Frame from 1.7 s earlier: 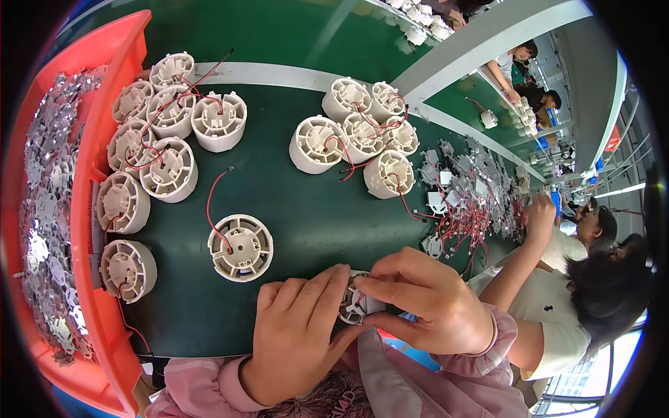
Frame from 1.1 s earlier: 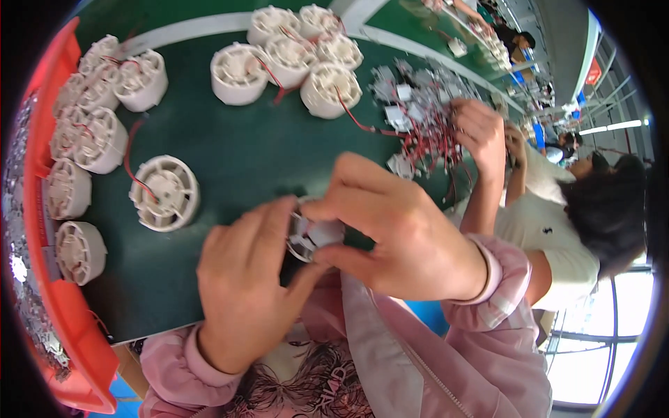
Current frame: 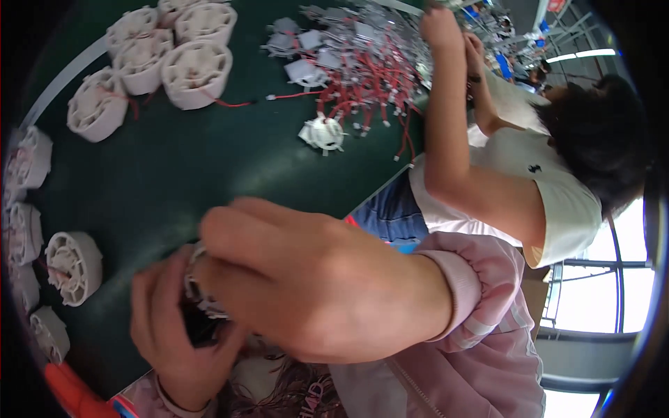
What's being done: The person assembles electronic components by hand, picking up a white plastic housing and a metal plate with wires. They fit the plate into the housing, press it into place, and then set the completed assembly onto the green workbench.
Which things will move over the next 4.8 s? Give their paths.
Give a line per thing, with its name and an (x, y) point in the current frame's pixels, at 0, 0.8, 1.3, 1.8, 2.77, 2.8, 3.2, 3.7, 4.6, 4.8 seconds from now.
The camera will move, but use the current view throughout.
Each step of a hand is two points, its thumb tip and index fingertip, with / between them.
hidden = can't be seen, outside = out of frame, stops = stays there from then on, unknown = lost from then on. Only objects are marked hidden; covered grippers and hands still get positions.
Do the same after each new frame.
white round plastic housing with red wire: (207, 282) (276, 274) (284, 263) (291, 264) (323, 307) (324, 306) (313, 328) (254, 274) outside outside
metal plate with square pad and wires: (209, 287) (280, 285) (292, 269) (296, 273) (344, 289) (346, 290) (322, 320) (314, 277) outside outside
white round plastic housing with red wire: (73, 268) (73, 268) (73, 268) (73, 268) (73, 268) (73, 268) (73, 268) (73, 268) (91, 260) (115, 271)
left hand: (237, 301)/(185, 250) (253, 309)/(196, 254) (254, 304)/(197, 250) (255, 308)/(202, 255) outside outside outside/(111, 417) (129, 389)/(65, 363) (126, 287)/(86, 251) (148, 289)/(97, 254)
right hand: (254, 318)/(244, 289) (276, 316)/(215, 281) (271, 294)/(227, 251) (250, 293)/(219, 245) (323, 388)/(237, 326) (326, 393)/(240, 331) outside/(241, 349) unknown

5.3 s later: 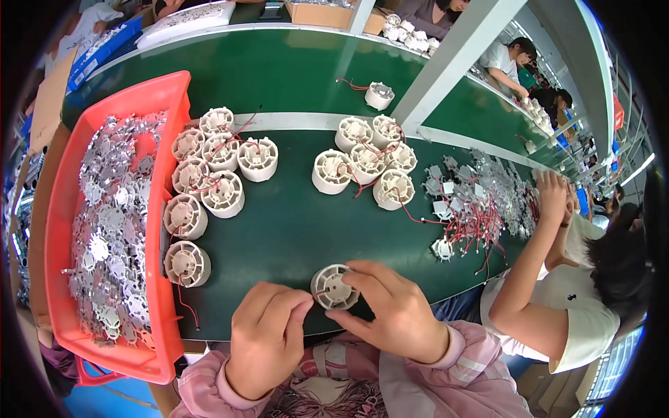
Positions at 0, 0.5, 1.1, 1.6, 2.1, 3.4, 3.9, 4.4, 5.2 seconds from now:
white round plastic housing with red wire: (336, 287) (346, 283) (346, 283) (346, 283) (346, 283) (346, 283) (348, 293) (352, 297) (358, 297)
metal plate with square pad and wires: hidden hidden (466, 202) (363, 323) (385, 333) (363, 337) (355, 294) (357, 298) (361, 308)
metal plate with square pad and wires: hidden hidden hidden (375, 294) (397, 324) (412, 239) stops
left hand: (300, 299)/(303, 295) (297, 302)/(301, 294) (344, 344)/(358, 326) (382, 338)/(397, 291) (370, 348)/(385, 322) (347, 348)/(350, 335) (346, 321)/(336, 267) (351, 326)/(339, 270) (354, 321)/(344, 273)
right hand: (336, 311)/(348, 278) (431, 255)/(439, 236) (474, 221)/(481, 209) (387, 349)/(402, 353) (411, 332)/(424, 298) (371, 345)/(361, 313) (366, 309)/(348, 273) (371, 318)/(347, 285) (357, 298)/(347, 267)

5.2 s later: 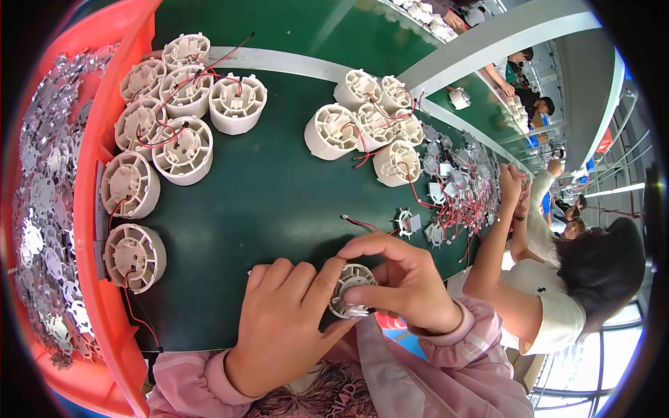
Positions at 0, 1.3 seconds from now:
white round plastic housing with red wire: (352, 291) (393, 68)
metal plate with square pad and wires: (356, 304) (422, 64)
left hand: (344, 316)/(338, 263) (309, 288)/(257, 227)
right hand: (351, 291)/(341, 254) (395, 110)/(386, 27)

